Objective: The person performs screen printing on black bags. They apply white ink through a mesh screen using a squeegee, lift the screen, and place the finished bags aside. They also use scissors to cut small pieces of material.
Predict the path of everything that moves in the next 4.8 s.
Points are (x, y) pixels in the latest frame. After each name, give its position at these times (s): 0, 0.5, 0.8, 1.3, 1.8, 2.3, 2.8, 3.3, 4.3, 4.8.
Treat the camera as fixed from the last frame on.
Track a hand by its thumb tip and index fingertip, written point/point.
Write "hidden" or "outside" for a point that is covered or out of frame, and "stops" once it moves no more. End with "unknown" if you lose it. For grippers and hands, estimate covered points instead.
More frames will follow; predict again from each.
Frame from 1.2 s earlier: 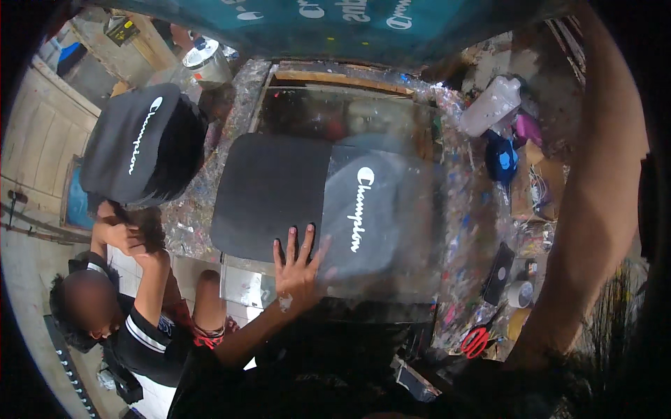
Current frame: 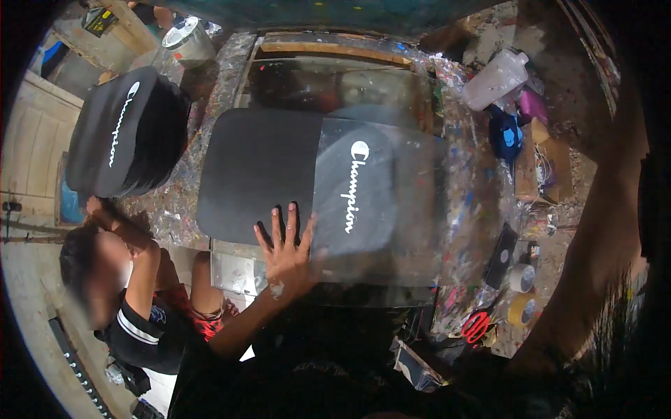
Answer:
wooden screen printing frame with teal mesh: hidden hidden hidden (254, 144) (301, 154) (300, 149) (307, 161) (302, 152) (298, 152) (304, 156)
small squeegee: hidden hidden hidden hidden (349, 177) (364, 138) (377, 188) (360, 104) (352, 197) (358, 162)
clear plastic alignment sheet: (377, 201) (377, 201) (380, 200) (447, 204) stops
left hand: (323, 251)/(312, 215) (323, 250)/(314, 214) (317, 252)/(313, 218) (256, 263)/(236, 217) (294, 274)/(286, 256) (296, 275)/(284, 263) (297, 281)/(297, 282) (282, 283)/(275, 255) (280, 274)/(272, 253) (275, 283)/(275, 261)

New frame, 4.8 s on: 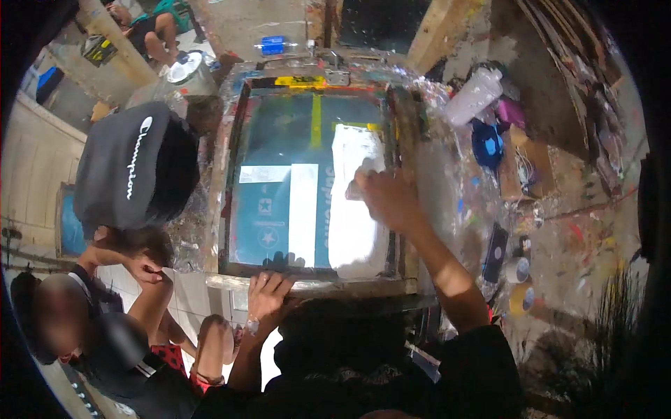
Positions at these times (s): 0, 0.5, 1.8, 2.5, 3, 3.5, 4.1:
wooden screen printing frame with teal mesh: (311, 181) (314, 184) hidden outside outside outside outside
black bag panel with Champion logo: hidden hidden (300, 200) (136, 162) (136, 162) (136, 162) hidden
black bag panel with Champion logo: (124, 166) (124, 166) (124, 166) (124, 166) (124, 166) (106, 174) (288, 207)
small squeegee: (361, 183) (359, 260) hidden hidden hidden hidden hidden
left hand: (294, 299)/(294, 278) (302, 290)/(292, 273) (240, 229)/(222, 213) (220, 312)/(213, 309) (239, 303)/(234, 302) (163, 158)/(153, 160) (326, 232)/(327, 211)
right hand: (370, 194)/(364, 185) (359, 267)/(361, 255) unknown

